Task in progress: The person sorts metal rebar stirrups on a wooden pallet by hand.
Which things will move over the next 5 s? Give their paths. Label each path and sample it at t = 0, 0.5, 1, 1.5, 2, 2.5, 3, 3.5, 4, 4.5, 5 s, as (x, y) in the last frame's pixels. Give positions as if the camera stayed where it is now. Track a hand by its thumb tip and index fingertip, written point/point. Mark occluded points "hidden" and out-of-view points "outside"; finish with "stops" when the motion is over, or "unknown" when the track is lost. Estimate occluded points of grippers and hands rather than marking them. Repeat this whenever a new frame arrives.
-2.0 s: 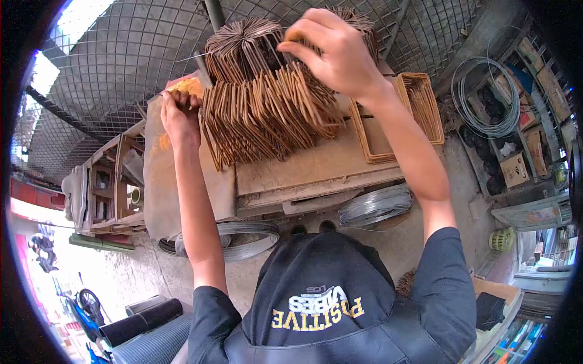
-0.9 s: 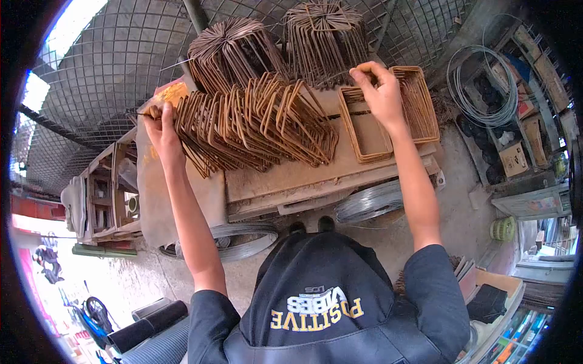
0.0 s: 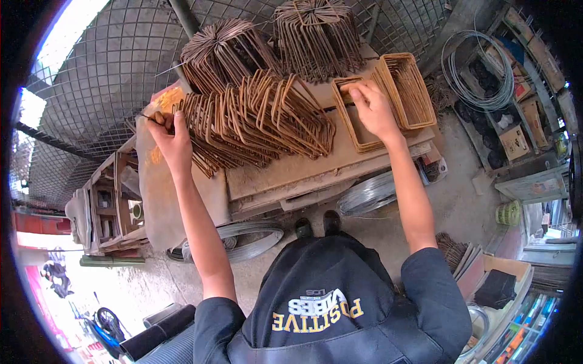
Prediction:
rusty rectangular rebar stirrup: (360, 113) (360, 112) (366, 105) (359, 101) (339, 117) (313, 115) (301, 115) (308, 121) (308, 121) hidden hidden
right hand: (353, 90)/(350, 85) (386, 134)/(393, 139) (389, 121)/(392, 119) (379, 85)/(387, 85) (322, 79)/(331, 81) (307, 111)/(309, 108) (282, 138)/(295, 108) (322, 142)/(329, 122) (387, 131)/(390, 132) (393, 119)/(392, 123) (366, 90)/(368, 86)

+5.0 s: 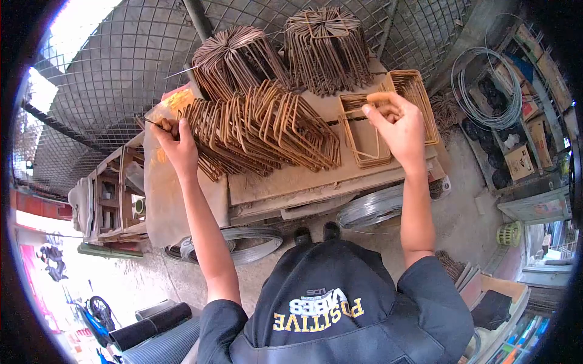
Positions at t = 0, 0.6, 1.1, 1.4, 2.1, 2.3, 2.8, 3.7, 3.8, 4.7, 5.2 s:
rusty rectangular rebar stirrup: (364, 130) (314, 130) (309, 133) (317, 127) (335, 124) (319, 125) (314, 131) (314, 134) (314, 134) hidden hidden
rusty rectangular rebar stirrup: (364, 130) (364, 130) (364, 130) (364, 130) (364, 130) (364, 130) (364, 130) (364, 130) (364, 130) (359, 129) (339, 129)
right hand: (368, 107)/(371, 103) (306, 104)/(306, 94) (303, 150)/(307, 133) (313, 139)/(312, 128) (333, 128)/(336, 116) (321, 130)/(321, 120) (304, 143)/(302, 131) (388, 149)/(392, 151) (389, 149)/(392, 151) (380, 109)/(385, 111) (326, 91)/(335, 93)

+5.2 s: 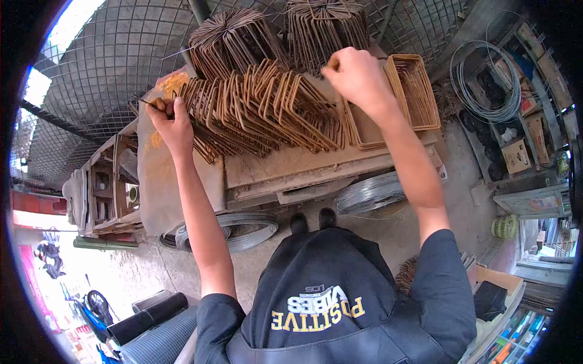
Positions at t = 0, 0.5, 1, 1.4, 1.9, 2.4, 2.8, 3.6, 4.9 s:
rusty rectangular rebar stirrup: (343, 107) (319, 112) (308, 112) (307, 113) (310, 112) hidden hidden hidden hidden
rusty rectangular rebar stirrup: (367, 118) (367, 118) (367, 118) (367, 118) (367, 118) (366, 112) (368, 104) (364, 118) (312, 113)
right hand: (329, 69)/(338, 72) (297, 89)/(307, 95) (297, 89)/(299, 92) (297, 80)/(299, 88) (365, 92)/(360, 92) (389, 133)/(397, 140) (393, 124)/(394, 126) (363, 84)/(366, 84) (343, 104)/(343, 108)

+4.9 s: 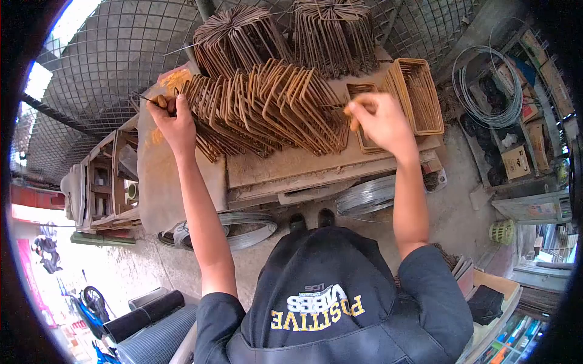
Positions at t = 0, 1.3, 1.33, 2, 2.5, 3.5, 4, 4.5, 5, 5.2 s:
rusty rectangular rebar stirrup: (370, 118) (370, 118) (370, 118) (369, 117) (367, 112) (359, 115) (360, 121) (329, 109) (324, 114) hidden
right hand: (350, 106)/(349, 111) (344, 152)/(342, 136) (347, 152)/(347, 137) (393, 135)/(394, 138) (384, 118)/(387, 118) (369, 120)/(367, 108) (365, 107)/(364, 98) (335, 81)/(334, 69) (386, 128)/(395, 123) (391, 137)/(399, 138)

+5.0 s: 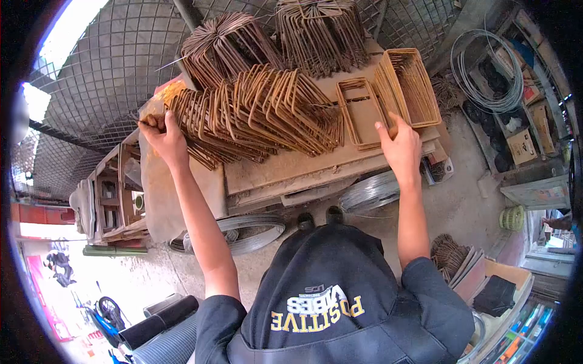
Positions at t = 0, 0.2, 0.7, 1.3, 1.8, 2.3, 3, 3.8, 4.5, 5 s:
rusty rectangular rebar stirrup: (363, 113) (363, 113) (363, 114) (364, 114) (358, 109) (351, 103) (315, 109) (309, 111) (314, 112) hidden
left hand: (167, 110)/(155, 111) (167, 110)/(158, 117) (167, 110)/(157, 121) (166, 111)/(158, 120) (166, 111)/(157, 115) (166, 111)/(156, 119) (164, 112)/(149, 114) (164, 112)/(152, 116) (164, 112)/(154, 122) (164, 113)/(154, 123)
right hand: (378, 123)/(388, 117) (386, 132)/(394, 132) (390, 135)/(393, 138) (390, 130)/(395, 135) (377, 118)/(381, 115) (357, 82)/(354, 70) (317, 88)/(314, 70) (302, 111)/(309, 104) (384, 133)/(393, 136) (389, 130)/(392, 131)

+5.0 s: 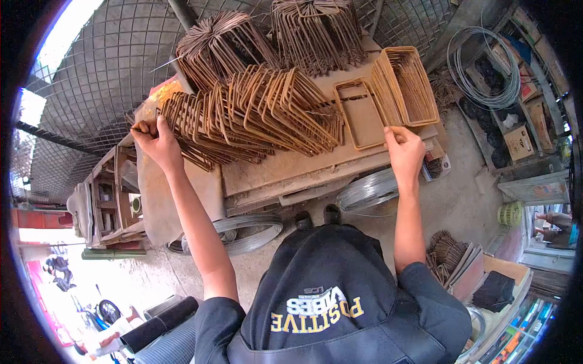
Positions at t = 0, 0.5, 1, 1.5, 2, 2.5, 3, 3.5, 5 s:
rusty rectangular rebar stirrup: (362, 114) (366, 116) (366, 122) (363, 114) (326, 113) (318, 110) (315, 111) (316, 110) hidden
rusty rectangular rebar stirrup: hidden hidden (365, 115) (365, 115) (365, 115) (365, 115) (365, 115) (365, 115) (344, 103)
right hand: (387, 128)/(390, 130) (393, 125)/(393, 124) (391, 122)/(391, 118) (373, 93)/(370, 80) (322, 105)/(320, 78) (304, 123)/(308, 102) (309, 104)/(311, 97) (381, 133)/(389, 130) (343, 65)/(342, 56)

